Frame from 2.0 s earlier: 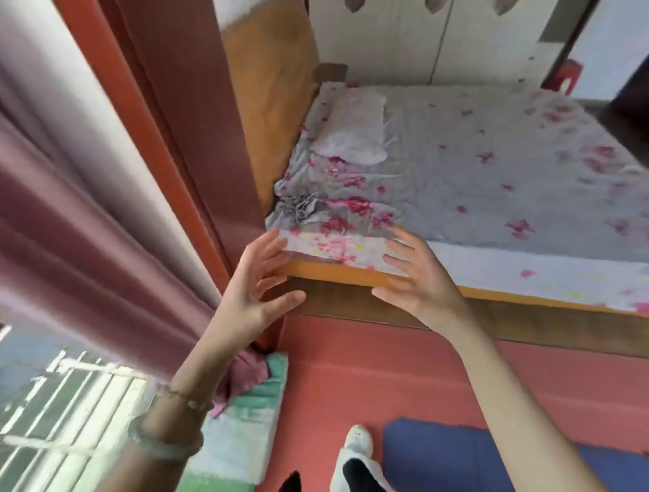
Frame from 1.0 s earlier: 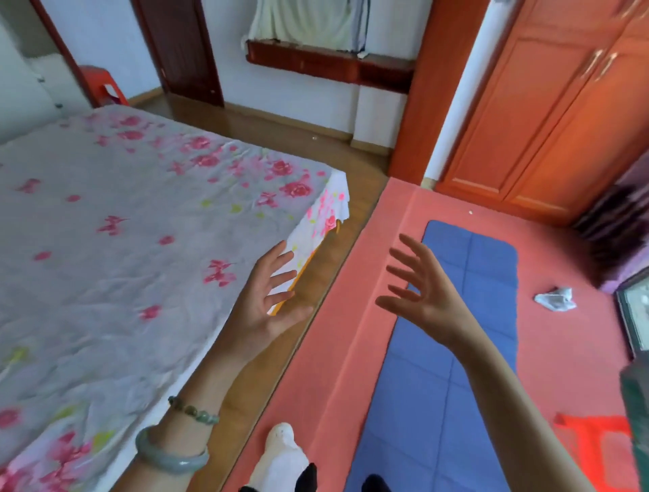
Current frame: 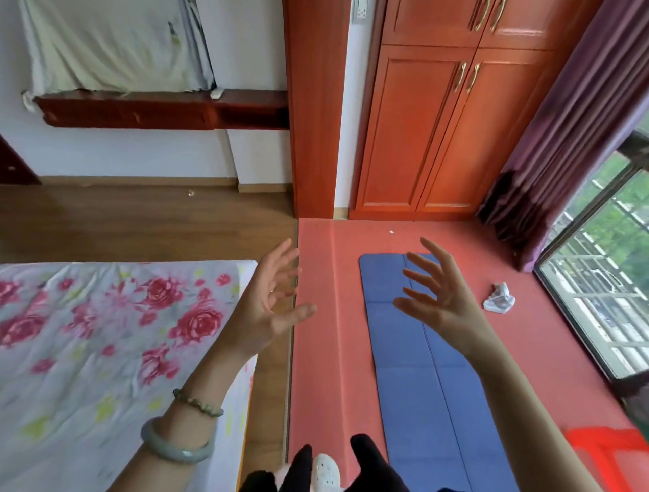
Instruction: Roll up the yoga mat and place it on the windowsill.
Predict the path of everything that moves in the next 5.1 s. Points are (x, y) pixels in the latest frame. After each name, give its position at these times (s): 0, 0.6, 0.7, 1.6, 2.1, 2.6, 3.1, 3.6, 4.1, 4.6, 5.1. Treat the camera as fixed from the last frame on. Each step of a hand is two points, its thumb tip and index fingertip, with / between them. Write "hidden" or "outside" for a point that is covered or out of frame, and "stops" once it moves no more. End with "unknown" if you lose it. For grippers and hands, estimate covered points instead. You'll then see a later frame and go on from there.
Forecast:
left hand: (318, 308)/(293, 241) (299, 153)/(297, 124) (302, 139)/(303, 113) (376, 88)/(386, 75) (409, 81)/(428, 70) (446, 91)/(468, 85) (478, 105)/(501, 105) (497, 123)/(518, 126) (465, 183)/(482, 184) (438, 232)/(447, 236) (413, 252)/(416, 260)
right hand: (394, 304)/(417, 240) (346, 161)/(367, 128) (346, 154)/(368, 123) (399, 100)/(420, 79) (418, 81)/(444, 82) (444, 102)/(466, 93) (472, 115)/(494, 114) (485, 132)/(504, 132) (458, 183)/(474, 183) (432, 232)/(443, 237) (405, 252)/(410, 258)

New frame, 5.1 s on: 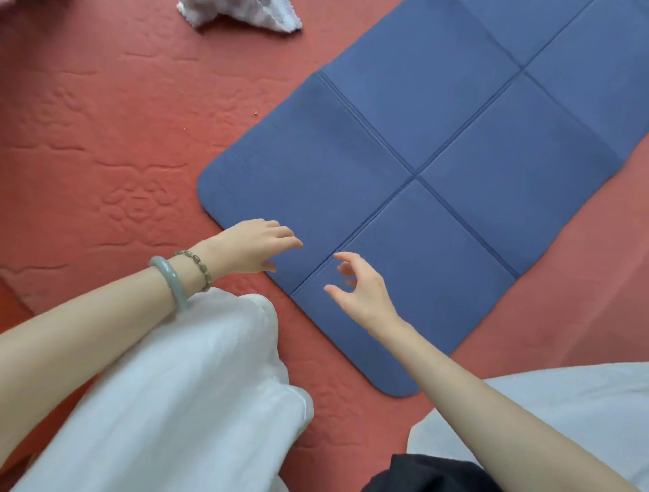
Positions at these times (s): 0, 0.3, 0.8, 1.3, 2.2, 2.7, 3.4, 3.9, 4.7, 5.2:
blue and green yoga mat: (456, 152) (434, 168) (421, 180) (432, 173) (417, 188) (410, 193) (411, 189) (411, 187) (425, 165) (434, 154)
left hand: (277, 269)/(301, 241) (259, 266)/(280, 263) (275, 269)/(270, 268) (315, 237)/(313, 242) (284, 228)/(298, 228) (284, 226)/(293, 219) (307, 210)/(307, 198) (305, 229)/(313, 212) (339, 193)/(339, 188) (339, 201)/(349, 191)
right hand: (327, 287)/(333, 258) (316, 315)/(327, 301) (320, 320)/(325, 309) (363, 283)/(362, 281) (358, 324)/(370, 293) (364, 319)/(375, 302) (388, 289)/(397, 299) (386, 287)/(402, 294) (400, 256)/(413, 266) (410, 257)/(407, 248)

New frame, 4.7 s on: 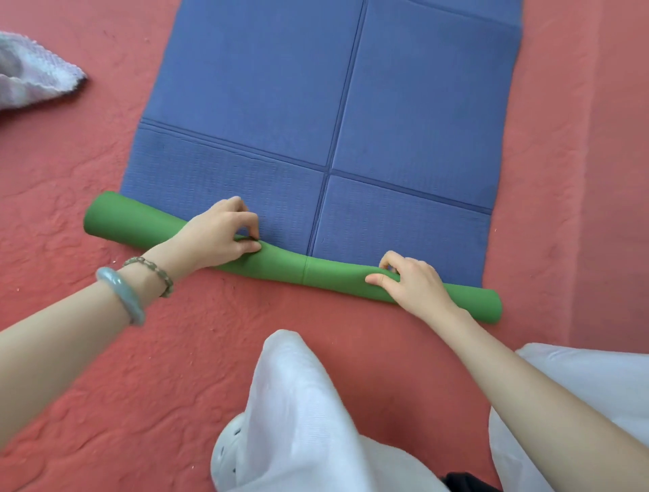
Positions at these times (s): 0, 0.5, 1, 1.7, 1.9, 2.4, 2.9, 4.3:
blue and green yoga mat: (330, 157) (332, 139) (331, 110) (340, 71) (340, 77) (342, 88) (350, 82) (347, 82)
left hand: (257, 244)/(253, 239) (262, 255)/(266, 236) (264, 236)/(262, 218) (281, 217)/(262, 192) (280, 219)/(272, 187) (276, 221)/(265, 192) (287, 216)/(293, 181) (188, 191)/(191, 165)
right hand: (365, 272)/(384, 271) (375, 266)/(367, 258) (358, 264)/(363, 253) (357, 227)/(375, 203) (366, 252)/(379, 227) (374, 285)/(378, 234) (367, 239)/(377, 216) (363, 220)/(391, 201)

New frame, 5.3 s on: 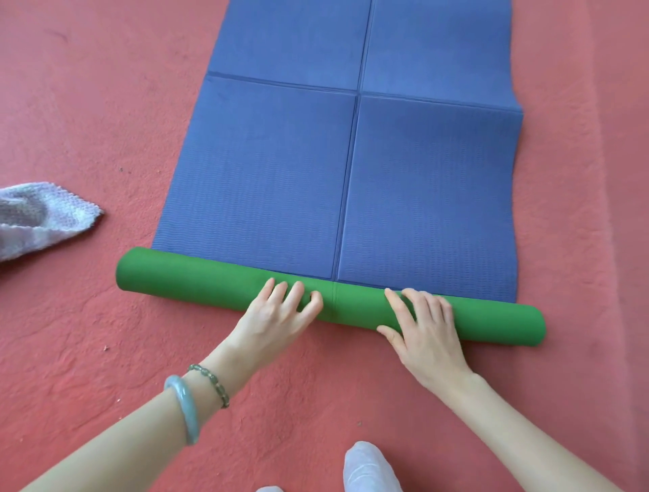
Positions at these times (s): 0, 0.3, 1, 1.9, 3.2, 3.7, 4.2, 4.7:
blue and green yoga mat: (345, 183) (347, 171) (353, 149) (363, 124) (359, 104) (357, 101) (358, 96) (358, 83)
left hand: (298, 306)/(308, 290) (313, 279)/(313, 256) (320, 268)/(312, 226) (325, 252)/(319, 206) (336, 223)/(325, 182) (329, 222)/(327, 169) (339, 199)/(329, 158) (335, 189)/(335, 136)
right hand: (380, 321)/(396, 290) (370, 303)/(393, 275) (367, 298)/(386, 246) (380, 307)/(389, 252) (405, 258)/(386, 197) (392, 218)/(374, 175) (408, 227)/(390, 170) (407, 179)/(381, 146)

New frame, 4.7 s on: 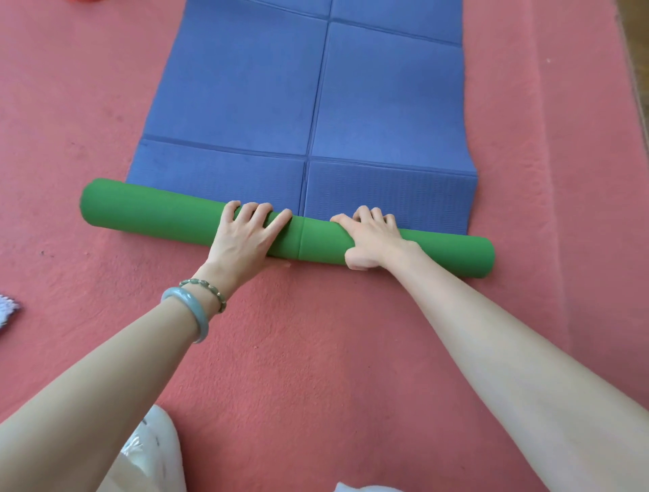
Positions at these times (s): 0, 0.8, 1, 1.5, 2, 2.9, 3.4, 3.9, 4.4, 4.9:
blue and green yoga mat: (304, 157) (312, 110) (311, 96) (308, 89) (302, 95) (306, 107) (305, 106) (310, 107) (310, 92) (311, 79)
left hand: (285, 266)/(281, 212) (286, 243)/(267, 201) (296, 226)/(284, 192) (281, 234)/(290, 179) (270, 214)/(287, 190) (275, 263)/(267, 207) (273, 236)/(274, 201) (264, 240)/(283, 187) (274, 219)/(293, 165) (284, 182)/(285, 141)
right hand: (359, 257)/(334, 217) (364, 246)/(348, 193) (363, 243)/(347, 196) (369, 231)/(348, 192) (342, 220)/(354, 176) (340, 234)/(340, 206) (331, 247)/(327, 194) (331, 240)/(313, 190) (337, 231)/(331, 172) (352, 202)/(330, 147)

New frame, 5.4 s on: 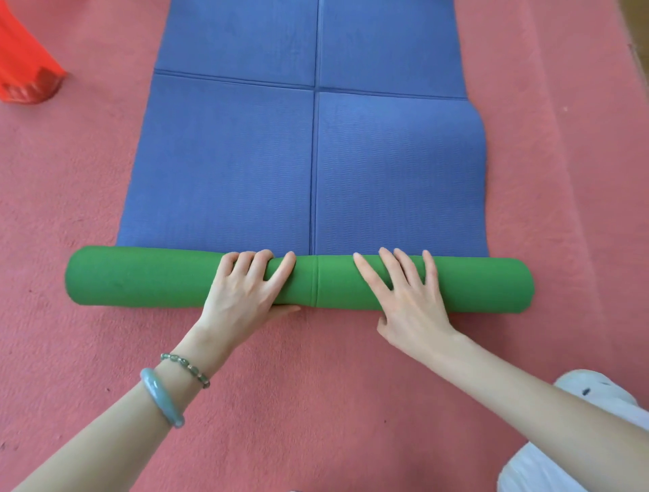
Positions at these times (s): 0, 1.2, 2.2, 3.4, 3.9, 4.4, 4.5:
blue and green yoga mat: (309, 178) (315, 123) (320, 79) (348, 40) (331, 33) (318, 26) (316, 26)
left hand: (298, 300)/(283, 253) (291, 260)/(291, 211) (289, 214)/(292, 167) (296, 162)/(302, 120) (289, 177)/(301, 117) (283, 170)/(289, 117) (287, 160)/(292, 115)
right hand: (394, 323)/(362, 256) (395, 267)/(365, 199) (383, 241)/(366, 176) (387, 201)/(363, 140) (382, 175)/(354, 122) (380, 152)/(354, 100) (382, 168)/(355, 100)

